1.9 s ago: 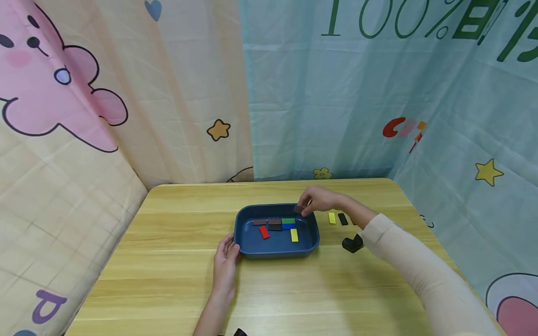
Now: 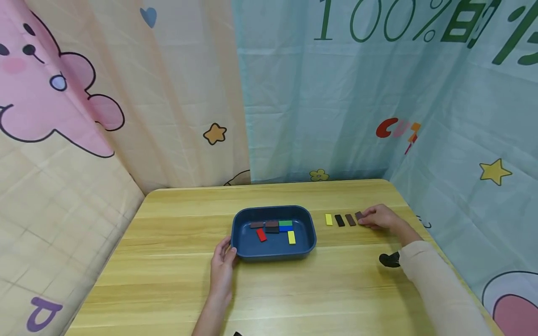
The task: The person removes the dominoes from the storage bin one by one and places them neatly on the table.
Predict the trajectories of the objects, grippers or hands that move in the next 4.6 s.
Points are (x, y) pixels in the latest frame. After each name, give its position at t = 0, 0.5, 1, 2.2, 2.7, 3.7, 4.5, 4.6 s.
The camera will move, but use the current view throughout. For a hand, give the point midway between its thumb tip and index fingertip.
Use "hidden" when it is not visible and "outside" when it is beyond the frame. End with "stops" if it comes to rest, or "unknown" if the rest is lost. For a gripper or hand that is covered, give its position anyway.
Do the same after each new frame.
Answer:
right hand: (360, 222) (361, 223) (363, 224) (344, 212) (329, 209) (292, 208) (272, 213) (270, 214)

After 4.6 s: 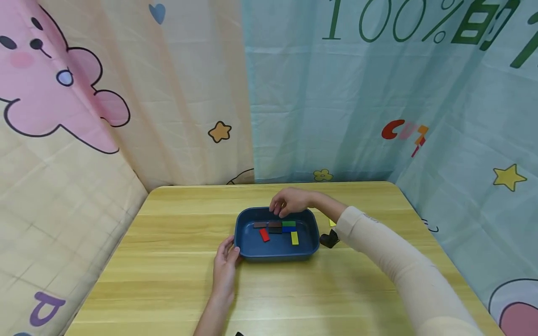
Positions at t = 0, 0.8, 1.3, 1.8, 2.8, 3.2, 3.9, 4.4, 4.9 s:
brown domino: (261, 224) (261, 224) (258, 224) (256, 225) (262, 218) (269, 213) (283, 211) (288, 212) (302, 209)
right hand: (274, 214) (259, 225) (257, 230) (254, 231) (262, 219) (269, 213) (284, 213) (289, 215) (302, 210)

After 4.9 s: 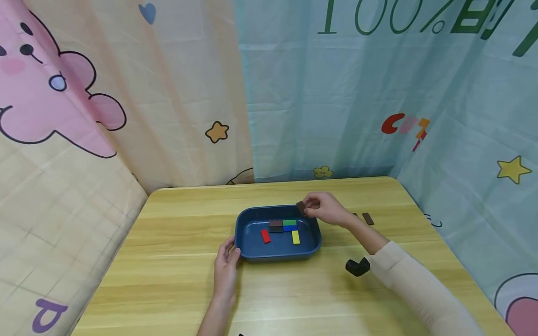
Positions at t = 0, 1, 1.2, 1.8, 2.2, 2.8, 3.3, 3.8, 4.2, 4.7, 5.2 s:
brown domino: (302, 208) (330, 224) (334, 228) (338, 238) stops
right hand: (302, 209) (331, 225) (335, 231) (339, 241) (338, 241) (340, 241) (338, 230) (328, 221) (318, 214) (303, 208) (285, 203)

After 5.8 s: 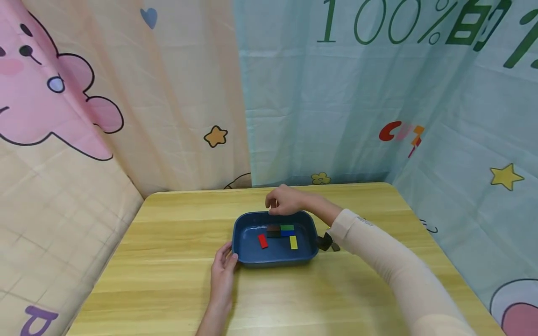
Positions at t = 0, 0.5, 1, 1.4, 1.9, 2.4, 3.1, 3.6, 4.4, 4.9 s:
red domino: (263, 241) (263, 241) (263, 241) (263, 242) (263, 241) (263, 242) (260, 237) (263, 225) (296, 219) (317, 231)
right hand: (265, 212) (257, 224) (255, 236) (258, 244) (260, 244) (261, 244) (260, 240) (265, 229) (298, 226) (318, 237)

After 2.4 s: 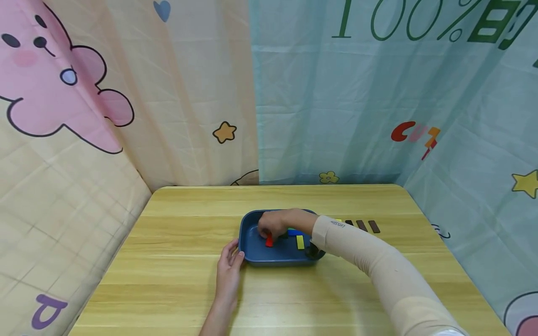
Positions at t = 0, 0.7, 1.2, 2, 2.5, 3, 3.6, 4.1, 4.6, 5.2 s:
red domino: (270, 241) (266, 236) (270, 224) (304, 220) (325, 232) (343, 258) (349, 266) stops
right hand: (268, 242) (267, 238) (272, 228) (306, 227) (326, 238) (343, 261) (349, 270) (350, 272) (351, 262) (334, 240)

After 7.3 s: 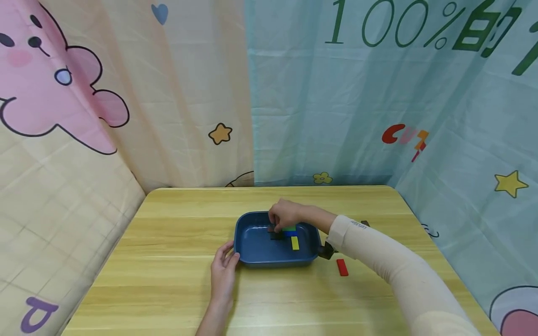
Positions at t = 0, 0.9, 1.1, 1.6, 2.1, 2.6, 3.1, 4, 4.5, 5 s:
black domino: (277, 236) (273, 237) (273, 237) (272, 234) (273, 232) (272, 235) (273, 232) (286, 221) (295, 220) (305, 219)
right hand: (273, 230) (275, 242) (276, 239) (275, 236) (272, 235) (270, 236) (272, 232) (285, 221) (294, 221) (305, 220)

